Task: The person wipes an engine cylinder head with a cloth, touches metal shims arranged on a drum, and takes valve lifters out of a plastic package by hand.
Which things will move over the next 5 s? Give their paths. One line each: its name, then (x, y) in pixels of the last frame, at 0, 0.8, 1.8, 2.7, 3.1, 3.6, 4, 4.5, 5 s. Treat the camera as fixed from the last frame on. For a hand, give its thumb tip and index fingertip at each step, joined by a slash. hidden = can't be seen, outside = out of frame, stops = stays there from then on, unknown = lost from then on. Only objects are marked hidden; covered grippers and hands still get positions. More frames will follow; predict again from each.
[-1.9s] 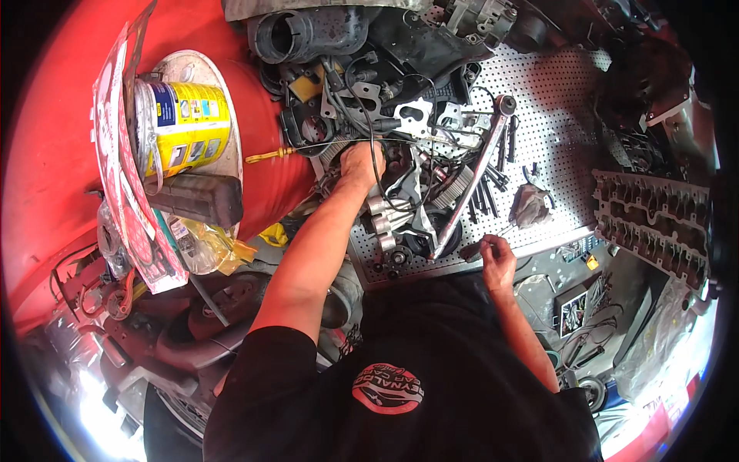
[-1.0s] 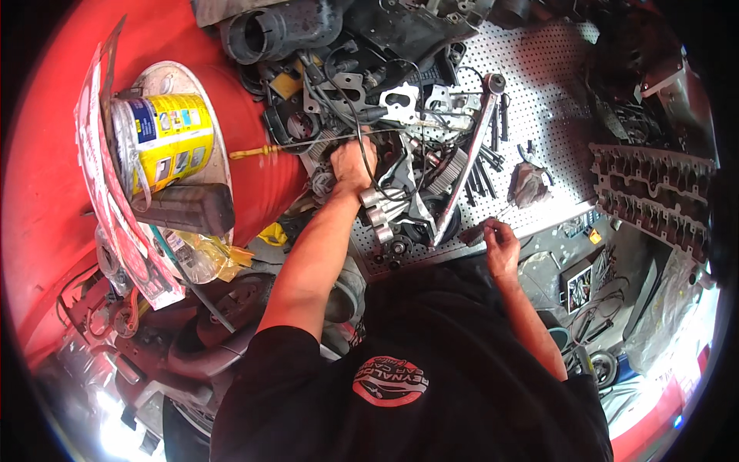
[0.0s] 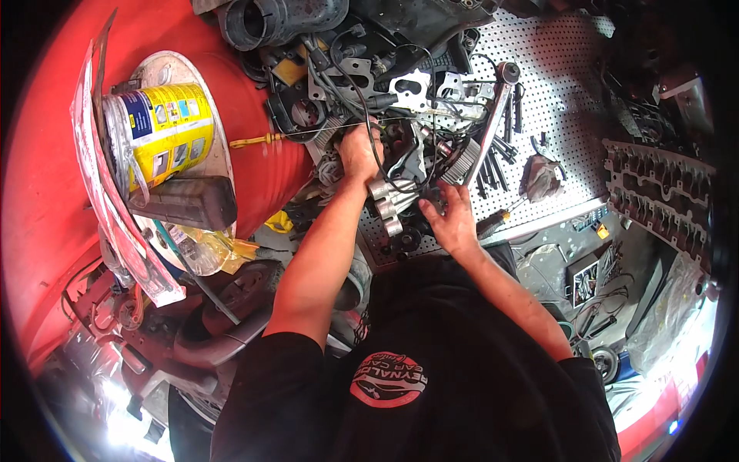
aluminium engine mount bracket: (397, 199) (410, 216) (409, 200) stops
dark metal valve lifter: hidden hidden (361, 325) (374, 359) (375, 380) (391, 381) (375, 334) (371, 241) (381, 233)
left hand: (375, 128)/(374, 123) (353, 170)/(349, 166) (366, 321)/(354, 317) (374, 346)/(367, 354) (382, 359)/(372, 362) (389, 356)/(384, 362) (373, 318)/(367, 315) (373, 242)/(365, 231) (335, 263)/(323, 250)
right hand: (431, 201)/(443, 181) (436, 228)/(438, 215) (382, 304)/(357, 287) (380, 343)/(373, 318) (388, 357)/(384, 324) (395, 359)/(392, 328) (393, 340)/(390, 308) (425, 310)/(429, 294) (501, 241)/(517, 229)

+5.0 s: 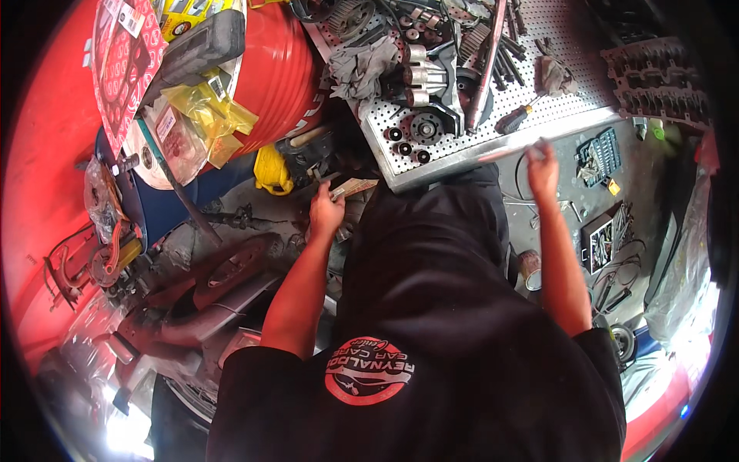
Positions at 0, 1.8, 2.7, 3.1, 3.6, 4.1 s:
left hand: (341, 195)/(328, 180) (163, 209)/(161, 203) (350, 238)/(352, 238) (293, 228)/(296, 229) (207, 158)/(169, 154) (204, 126)/(171, 146)
right hand: (526, 149)/(539, 139) (539, 91)/(539, 75) (523, 190)/(530, 186) (502, 188)/(508, 182) (489, 177)/(497, 170) (474, 167)/(480, 161)

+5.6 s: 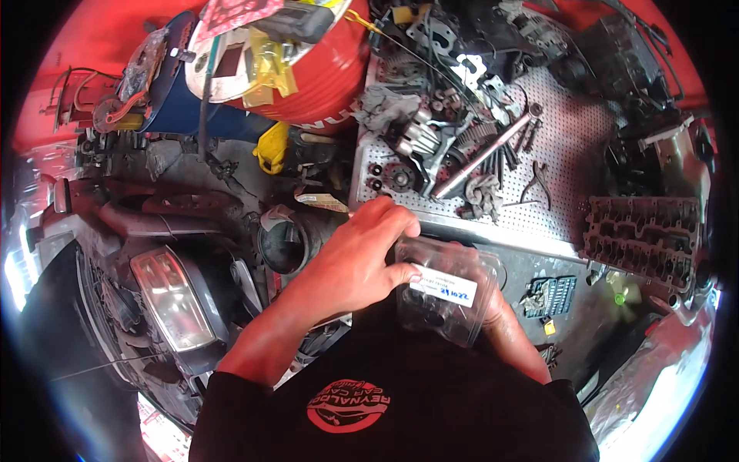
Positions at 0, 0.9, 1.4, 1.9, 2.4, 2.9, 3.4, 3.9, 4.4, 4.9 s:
clear plastic valve lifter package: (445, 291) (508, 225) (519, 287) (532, 328) (536, 311) (530, 332) (535, 338) (542, 365) (553, 336) (550, 305)
left hand: (410, 272)/(409, 233) (455, 285)/(448, 262) (472, 269)/(465, 244) (490, 334)/(480, 298) (506, 326)/(500, 279) (483, 331)/(481, 294) (493, 344)/(488, 315) (496, 388)/(514, 353) (496, 363)/(526, 347) (506, 390)/(542, 369)
right hand: (437, 290)/(420, 260) (573, 209)/(531, 176) (599, 272)/(558, 217) (576, 284)/(523, 243) (564, 280)/(519, 246) (557, 316)/(511, 274) (560, 315)/(505, 313) (569, 346)/(526, 349) (603, 307)/(549, 285) (605, 293)/(539, 239)

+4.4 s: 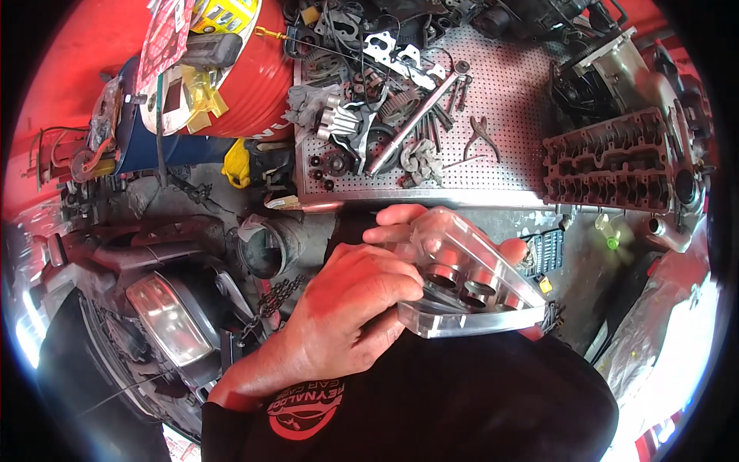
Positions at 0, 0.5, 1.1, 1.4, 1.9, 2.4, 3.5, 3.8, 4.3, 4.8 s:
clear plastic valve lifter package: (468, 280) (463, 246) (426, 218) (418, 217) (418, 220) (423, 219) (433, 233) (457, 238) (479, 245) (485, 251)
shiny valve lifter with yellow sticker: hidden (474, 219) (427, 185) (404, 192) (382, 199) (483, 278) (392, 231) (366, 218) (380, 226) (417, 230)
shiny valve lifter with yellow sticker: hidden (466, 250) (427, 221) (423, 221) (416, 223) (402, 200) (401, 188) (401, 186) (406, 202) (431, 204)
shiny valve lifter with yellow sticker: hidden (438, 220) (390, 194) (384, 190) (375, 182) (367, 176) (372, 160) (410, 163) (419, 195) hidden
left hand: (402, 314)/(419, 292) (413, 343)/(451, 317) (399, 241)/(407, 218) (400, 232)/(399, 202) (371, 221)/(362, 209) (464, 285)/(466, 270) (389, 209)/(399, 200) (371, 183)/(385, 178) (374, 190)/(393, 191) (434, 219)/(431, 205)
right hand: (538, 240)/(433, 221) (540, 224)/(442, 182) (502, 178)/(397, 156) (479, 179)/(379, 154) (487, 178)/(373, 156) (467, 152)/(372, 131) (465, 161)/(389, 133) (496, 173)/(424, 137) (500, 185)/(431, 156) (477, 188)/(437, 185)

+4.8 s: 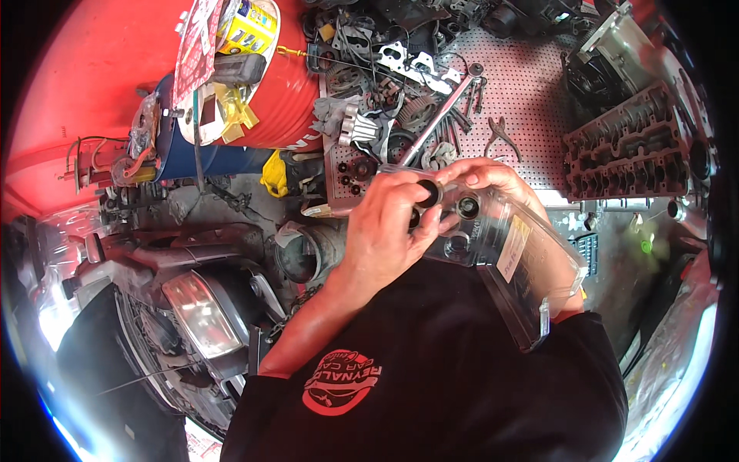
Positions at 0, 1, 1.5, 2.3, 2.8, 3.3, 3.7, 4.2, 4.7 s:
clear plastic valve lifter package: (487, 240) (495, 249) (494, 249) (480, 247) (483, 248) (482, 245) (485, 242) (484, 238) (461, 232)
shiny valve lifter with yellow sticker: (413, 217) hidden hidden hidden hidden hidden hidden (385, 244) (367, 239)
shiny valve lifter with yellow sticker: (426, 193) (447, 189) (449, 192) (427, 197) (441, 189) (442, 183) (449, 180) (445, 178) (416, 185)
shiny valve lifter with yellow sticker: hidden hidden hidden hidden (405, 220) (404, 213) (398, 215) (398, 214) (378, 215)
left hand: (433, 208)/(422, 192) (449, 195)/(451, 168) (451, 198)/(449, 171) (432, 198)/(429, 174) (398, 185)/(401, 177) (402, 234)/(406, 223) (391, 226)/(390, 219) (373, 217)/(387, 209) (347, 204)/(366, 198)
right hand: (475, 179)/(438, 178) (463, 194)/(442, 183) (466, 192)/(442, 184) (445, 195)/(423, 192) (455, 181)/(427, 185) (459, 174)/(425, 179) (468, 171)/(433, 174) (465, 167)/(431, 171) (428, 175)/(401, 179)

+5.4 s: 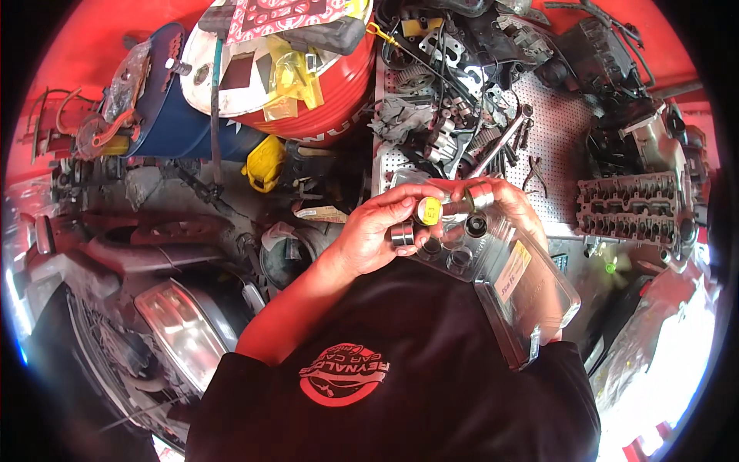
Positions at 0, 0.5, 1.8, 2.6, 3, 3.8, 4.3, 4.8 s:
clear plastic valve lifter package: (491, 263) (454, 265) (445, 250) (401, 207) (396, 209) (394, 216) (379, 196) (386, 188)
shiny valve lifter with yellow sticker: (402, 236) hidden hidden hidden (224, 163) hidden hidden hidden
shiny valve lifter with yellow sticker: (479, 196) (449, 198) (444, 184) (430, 167) (406, 157) (410, 165) (389, 153) (404, 149)
shiny valve lifter with yellow sticker: (428, 211) (401, 209) (389, 201) (257, 137) (238, 140) (222, 131) (159, 114) (155, 99)
left hand: (407, 195)/(439, 193) (385, 213)/(401, 195) (383, 223)/(397, 186) (264, 153)/(259, 127) (249, 156)/(233, 129) (230, 141)/(214, 117) (168, 117)/(155, 110) (158, 103)/(149, 94)
right hand: (492, 187)/(460, 192) (458, 189)/(434, 194) (459, 174)/(430, 183) (445, 161)/(416, 169) (414, 152)/(391, 156) (412, 157)/(397, 166) (395, 149)/(381, 156) (413, 139)/(397, 154)

